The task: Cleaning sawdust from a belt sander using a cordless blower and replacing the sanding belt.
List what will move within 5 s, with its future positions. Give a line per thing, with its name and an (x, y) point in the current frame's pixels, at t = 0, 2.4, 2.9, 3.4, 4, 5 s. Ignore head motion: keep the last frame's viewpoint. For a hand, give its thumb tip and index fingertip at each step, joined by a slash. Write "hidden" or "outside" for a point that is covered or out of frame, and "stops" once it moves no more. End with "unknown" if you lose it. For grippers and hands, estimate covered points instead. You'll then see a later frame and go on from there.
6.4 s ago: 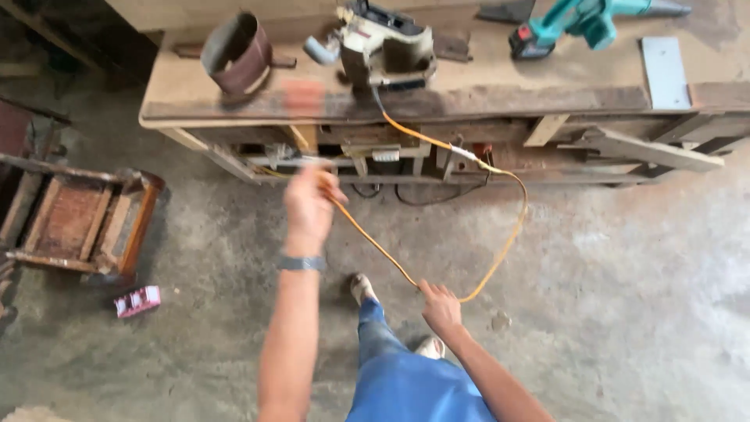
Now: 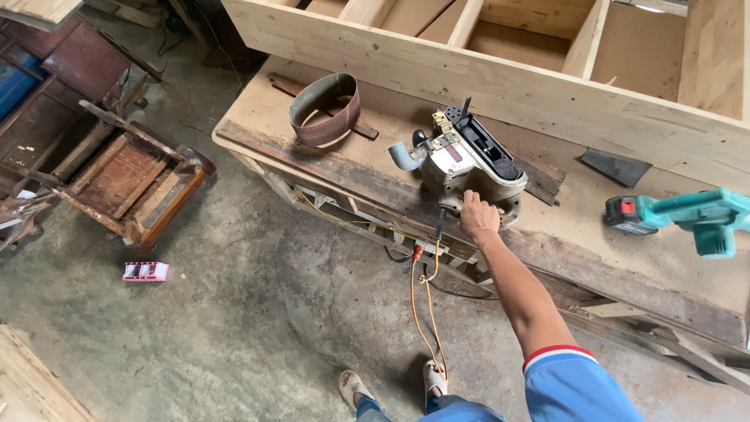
right hand: (463, 219)/(469, 202) (462, 215)/(467, 200) (467, 240)/(475, 197) (474, 247)/(487, 205) (464, 245)/(502, 228) outside

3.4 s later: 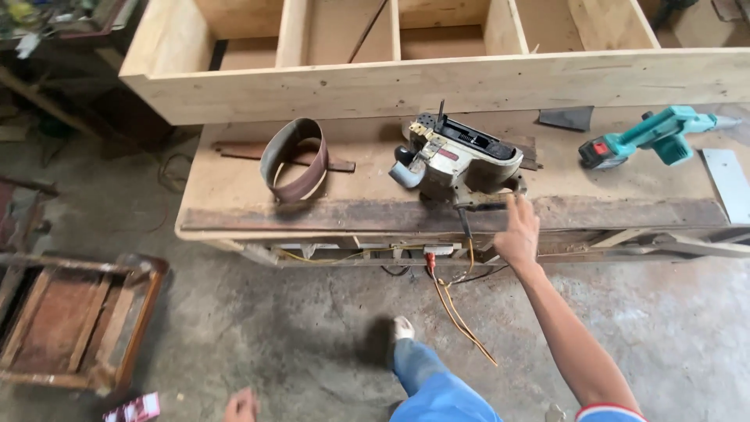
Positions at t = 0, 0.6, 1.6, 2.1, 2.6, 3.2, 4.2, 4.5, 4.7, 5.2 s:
white and grey belt sander: (459, 161) (459, 161) (459, 161) (460, 165) (459, 158) (461, 161) (450, 162) stops
teal cordless blower: (659, 134) (659, 134) (659, 134) (659, 134) (659, 134) (659, 134) (684, 210) (696, 247) (698, 248) (720, 229)
left hand: (250, 388)/(252, 386) (293, 189)/(275, 163) (510, 237)/(513, 238) (477, 190)/(479, 193) (470, 182)/(474, 191) (469, 183)/(471, 189) (446, 202)/(454, 195) (453, 201)/(452, 208) stops
right hand: (509, 237)/(506, 194) (509, 239)/(539, 210) (636, 401)/(670, 388) (678, 369)/(705, 354) (666, 266)/(674, 251) (650, 129)/(633, 131) unknown

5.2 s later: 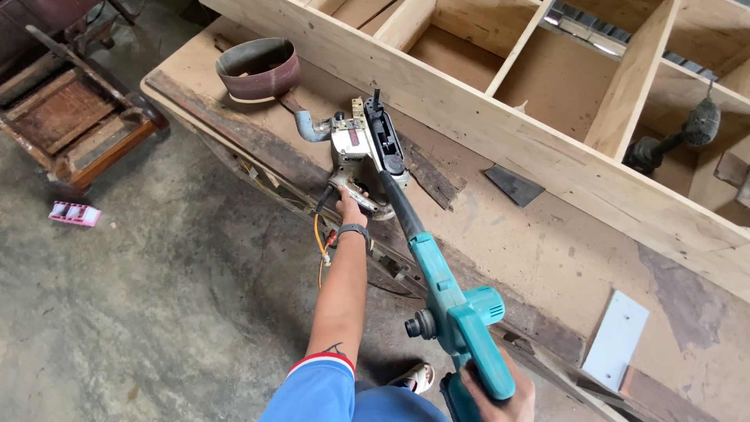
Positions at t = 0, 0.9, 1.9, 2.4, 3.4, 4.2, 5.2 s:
teal cordless blower: (464, 326) (439, 294) (505, 252) (494, 204) (496, 167) (490, 174) (479, 181)
left hand: (338, 186)/(348, 192) (337, 187)/(349, 194) (362, 185)/(354, 189) stops
right hand: (461, 367)/(471, 350) (438, 340)/(443, 315) (506, 275)/(510, 281) (491, 215)/(501, 226) (495, 169)/(500, 170) (493, 182)/(498, 180) (484, 188)/(490, 191)

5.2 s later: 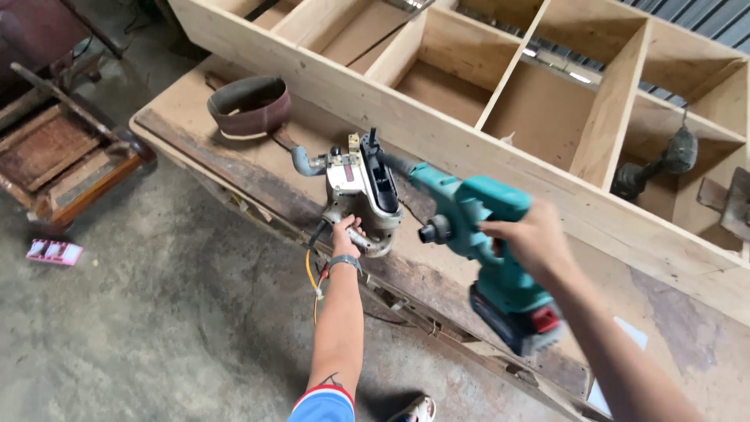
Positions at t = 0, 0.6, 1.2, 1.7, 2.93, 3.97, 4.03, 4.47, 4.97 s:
teal cordless blower: (478, 220) (451, 206) (482, 253) (499, 365) (486, 406) (413, 291) (418, 292) (555, 401) (521, 406)
left hand: (357, 213)/(354, 217) (356, 215)/(354, 220) (351, 216)/(348, 222) (349, 217)/(346, 222) (349, 216)/(346, 220) (346, 212)/(348, 221) (344, 212)/(347, 224) (346, 219)/(349, 225) (339, 219)/(344, 228)
right hand: (483, 226)/(489, 229) (449, 199)/(450, 201) (484, 269)/(499, 269) (515, 414)/(520, 391) outside (406, 328)/(419, 319) (410, 327)/(418, 316) outside outside

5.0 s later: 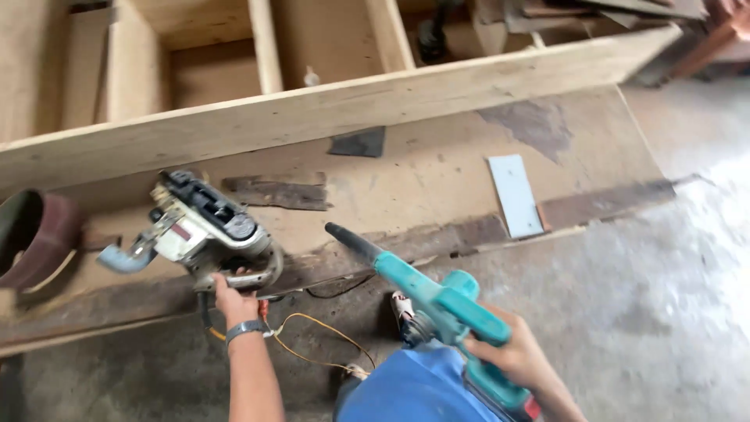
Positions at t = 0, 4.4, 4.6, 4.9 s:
teal cordless blower: (451, 311) (384, 164) stops
right hand: (466, 343)/(470, 332) (337, 204)/(350, 204) (282, 262)/(287, 261) (248, 267)/(255, 265)

